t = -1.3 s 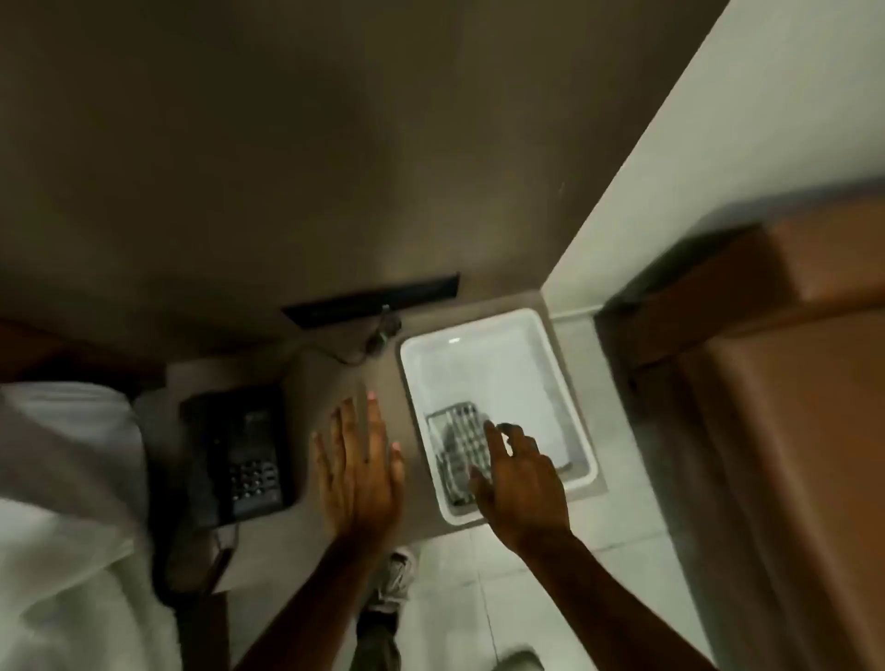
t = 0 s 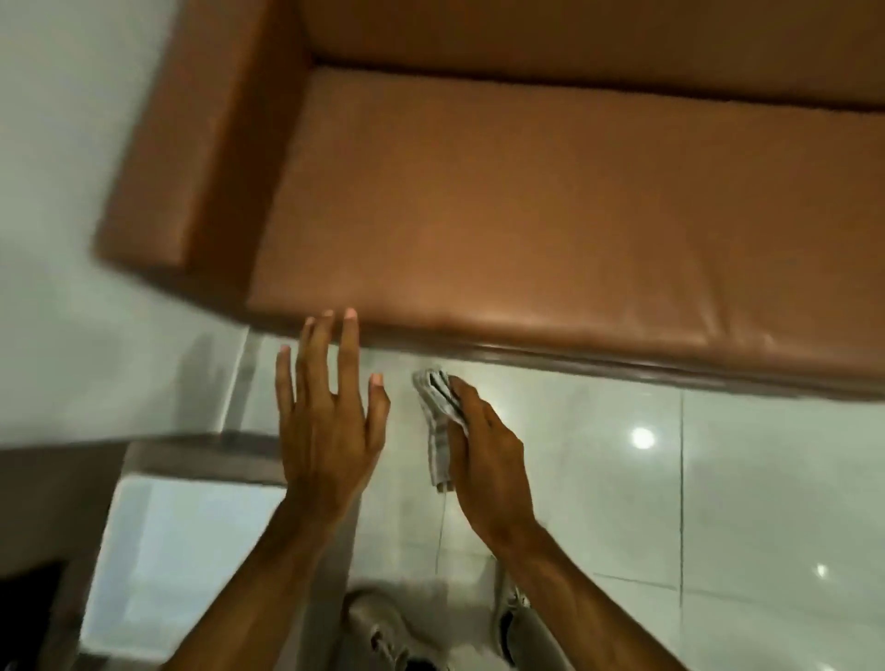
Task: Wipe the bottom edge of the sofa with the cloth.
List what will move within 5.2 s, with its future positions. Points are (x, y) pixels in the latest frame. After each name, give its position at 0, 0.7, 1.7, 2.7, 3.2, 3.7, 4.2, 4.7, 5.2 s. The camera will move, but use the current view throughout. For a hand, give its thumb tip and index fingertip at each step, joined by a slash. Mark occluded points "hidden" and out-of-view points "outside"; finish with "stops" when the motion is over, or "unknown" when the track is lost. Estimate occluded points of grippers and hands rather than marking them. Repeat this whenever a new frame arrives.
gray and white checkered cloth: (440, 422) (587, 426) (587, 373) (560, 370) (603, 370) (693, 377) (754, 377) (671, 367) (548, 364)
left hand: (374, 367)/(339, 308) (732, 366)/(770, 351) (701, 355)/(749, 345) (830, 373)/(873, 352) (839, 371)/outside (833, 372)/(881, 355) (824, 369)/(874, 355) (807, 365)/(866, 351) (647, 351)/(681, 325)
right hand: (447, 423)/(454, 377) (583, 433)/(594, 435) (585, 371)/(583, 376) (551, 366)/(564, 371) (588, 364)/(609, 371) (676, 372)/(698, 381) (731, 371)/(751, 378) (654, 364)/(666, 369) (537, 360)/(548, 366)

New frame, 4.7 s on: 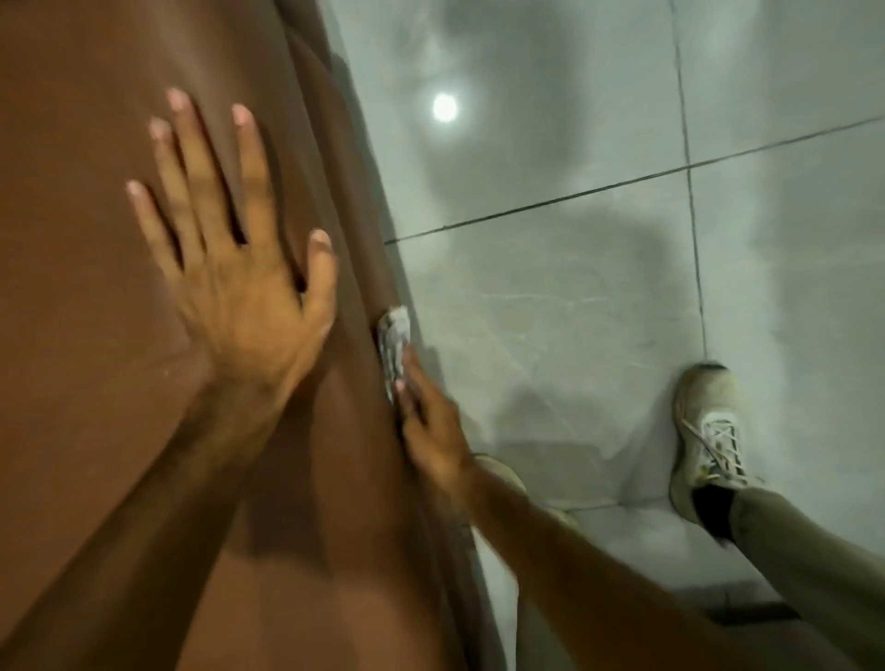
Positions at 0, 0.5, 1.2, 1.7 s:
gray and white checkered cloth: (394, 349) (450, 526) (473, 615) outside
left hand: (307, 222)/(220, 113) (389, 510)/(318, 462) (390, 534)/(303, 486) outside
right hand: (399, 384)/(399, 348) (451, 553)/(453, 511) (473, 617)/(471, 591) outside

